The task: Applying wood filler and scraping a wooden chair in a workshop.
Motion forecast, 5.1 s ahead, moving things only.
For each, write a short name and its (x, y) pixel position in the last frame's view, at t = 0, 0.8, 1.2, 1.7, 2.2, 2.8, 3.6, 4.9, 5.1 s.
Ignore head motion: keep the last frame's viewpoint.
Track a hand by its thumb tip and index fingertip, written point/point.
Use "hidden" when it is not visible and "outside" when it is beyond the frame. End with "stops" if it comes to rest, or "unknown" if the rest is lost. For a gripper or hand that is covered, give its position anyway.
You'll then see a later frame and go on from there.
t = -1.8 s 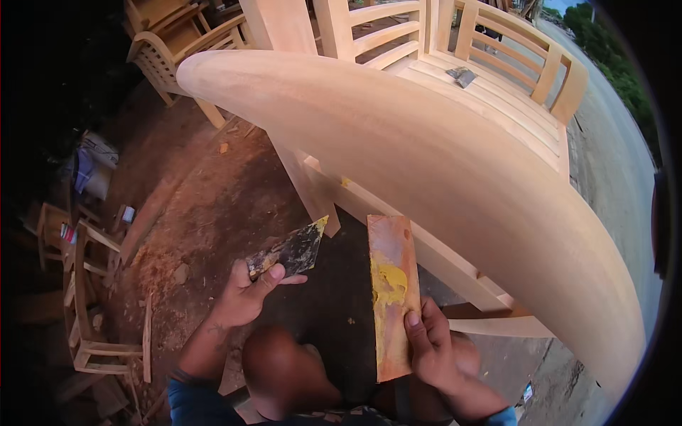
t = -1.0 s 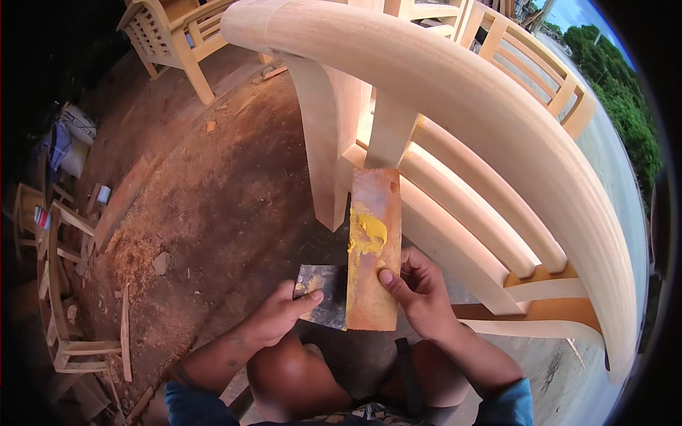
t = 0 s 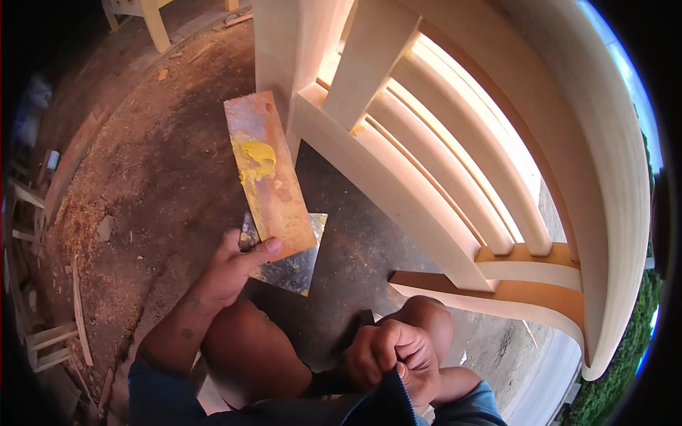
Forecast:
dark metal scraper blade: (288, 264) (284, 274) (297, 282) (286, 273) (291, 303) (271, 247) (437, 284) (274, 157) (306, 154)
wooden board with yellow filler: (267, 176) (257, 179) (271, 182) (261, 173) (324, 214) (340, 253) (360, 307) (444, 306) (445, 307)
left hand: (276, 242)/(283, 236) (271, 248)/(281, 237) (284, 257)/(293, 251) (272, 248)/(274, 234) (299, 288)/(303, 280) (262, 246)/(263, 238) (424, 287)/(419, 283) (271, 165)/(267, 157) (311, 176)/(312, 156)
right hand: (397, 372)/(381, 374) outside outside outside (345, 283)/(358, 263) (344, 293)/(347, 291) (371, 350)/(375, 347) (438, 345)/(441, 311) (437, 345)/(441, 312)

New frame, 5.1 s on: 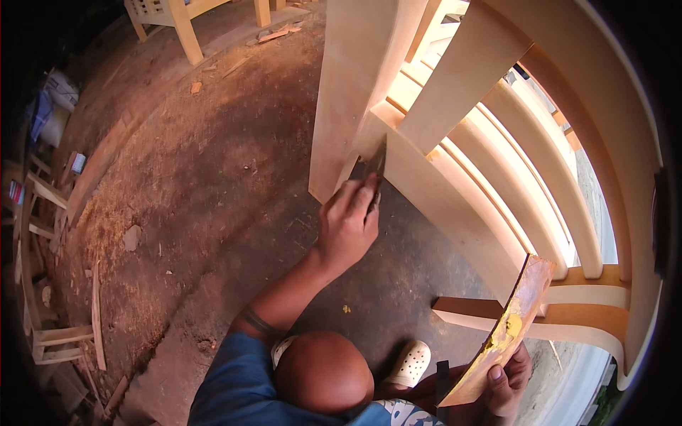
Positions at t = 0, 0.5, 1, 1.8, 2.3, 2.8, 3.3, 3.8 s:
dark metal scraper blade: (371, 174) (384, 188) (381, 148) (372, 82) hidden hidden hidden hidden
wooden board with yellow filler: (505, 331) (498, 330) (443, 320) (448, 318) (459, 297) (462, 290) stops
left hand: (374, 197)/(378, 176) (366, 203)/(368, 184) (367, 98)/(396, 63) (355, 84)/(369, 61) (375, 90)/(392, 67) (375, 89)/(398, 66) (373, 95)/(403, 67) (380, 92)/(409, 63)
right hand: (499, 369)/(498, 337) (489, 367)/(489, 335) (448, 360)/(447, 348) (453, 360)/(450, 340) (459, 338)/(454, 325) (459, 332)/(453, 322) stops

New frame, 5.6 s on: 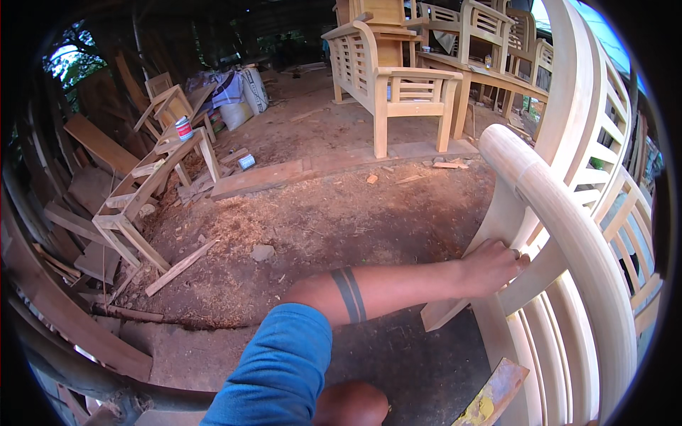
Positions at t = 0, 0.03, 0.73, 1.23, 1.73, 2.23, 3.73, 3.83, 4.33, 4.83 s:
dark metal scraper blade: hidden hidden hidden hidden hidden hidden (399, 342) (399, 343) (406, 351) (409, 362)
wooden board with yellow filler: (489, 403) (489, 403) (490, 403) (491, 402) (483, 408) (473, 414) (448, 414) (448, 413) (450, 413) (454, 417)
left hand: (500, 271)/(523, 253) (500, 271)/(523, 253) (502, 273)/(525, 253) (500, 279)/(519, 258) (501, 276)/(523, 258) (510, 261)/(521, 250) (393, 330)/(397, 325) (394, 330)/(398, 326) (401, 338)/(403, 336) (404, 347)/(406, 344)
right hand: outside/(470, 425) outside/(470, 425) outside/(470, 425) outside outside/(468, 425) outside/(466, 425) outside/(449, 424) outside outside/(445, 424) outside

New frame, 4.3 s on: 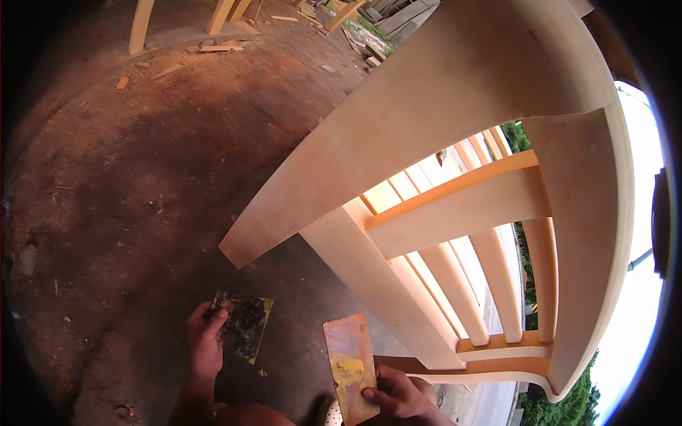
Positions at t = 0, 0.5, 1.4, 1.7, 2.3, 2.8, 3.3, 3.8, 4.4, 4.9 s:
dark metal scraper blade: (244, 325) (255, 334) (263, 342) (263, 344) (257, 342) (250, 351) (245, 349) (256, 359) (246, 358) (256, 362)
wooden board with yellow filler: (352, 368) (359, 370) (362, 390) (364, 396) (353, 394) (358, 396) (359, 394) (364, 394) (362, 394) (358, 392)
left hand: (225, 312)/(226, 306) (236, 319)/(236, 312) (251, 328)/(253, 321) (252, 330)/(255, 324) (247, 327)/(251, 319) (244, 325)/(247, 318) (243, 324)/(246, 320) (268, 351)/(266, 326) (257, 344)/(261, 327) (257, 334)/(264, 326)
right hand: (365, 391)/(357, 381) (373, 393)/(366, 382) (379, 415)/(379, 408) (383, 419)/(383, 410) (372, 418)/(370, 405) (376, 417)/(372, 406) (373, 416)/(372, 405) (379, 417)/(376, 408) stops

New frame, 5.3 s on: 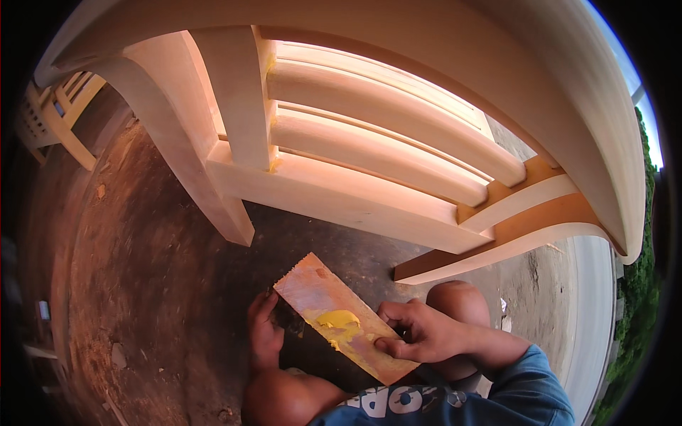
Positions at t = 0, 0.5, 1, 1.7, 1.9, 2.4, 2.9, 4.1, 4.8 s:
dark metal scraper blade: (289, 319) (295, 307) (228, 230) (225, 211) (219, 193) (222, 195) (219, 190) (212, 205) (204, 204)
wooden board with yellow filler: (344, 319) (353, 319) (364, 312) (364, 312) (362, 312) (363, 311) (362, 310) (339, 310) (343, 311)
left hand: (273, 294)/(277, 288) (278, 295)/(281, 288) (231, 246)/(221, 245) (233, 237)/(224, 232) (231, 227)/(215, 200) (229, 230)/(220, 198) (227, 226)/(216, 195) (215, 213)/(206, 182) (208, 211)/(196, 185)
right hand: (380, 347)/(383, 335) (385, 347)/(390, 336) (392, 339)/(399, 330) (393, 337)/(399, 330) (391, 338)/(398, 331) (390, 336)/(396, 329) (389, 334)/(396, 326) (364, 328)/(364, 316) (365, 326)/(363, 311)

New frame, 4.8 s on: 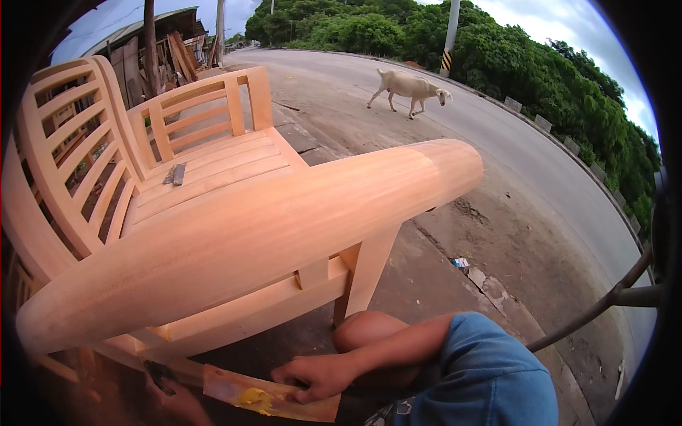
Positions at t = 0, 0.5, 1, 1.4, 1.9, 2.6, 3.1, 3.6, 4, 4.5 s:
dark metal scraper blade: (159, 375) (159, 376) (163, 374) (181, 421) (197, 423) (249, 415) (175, 386) (175, 363) stops
wooden board with yellow filler: (270, 397) (269, 398) (269, 394) (264, 387) (261, 379) (262, 377) (280, 371) (316, 350) (331, 336) (337, 327)
left hand: (164, 378)/(146, 366) (162, 378)/(146, 367) (168, 376)/(152, 368) outside/(170, 413) outside/(185, 418) outside/(257, 412) (196, 400)/(162, 381) (202, 362)/(167, 364) (193, 340)/(164, 359) (195, 341)/(166, 361)
right hand: (291, 398)/(286, 389) (290, 400)/(288, 390) (299, 398)/(292, 390) (291, 396)/(289, 387) (289, 384)/(291, 376) (285, 384)/(289, 378) (300, 380)/(305, 372) (332, 359)/(340, 352) (349, 345)/(348, 339) (368, 341)/(348, 333)

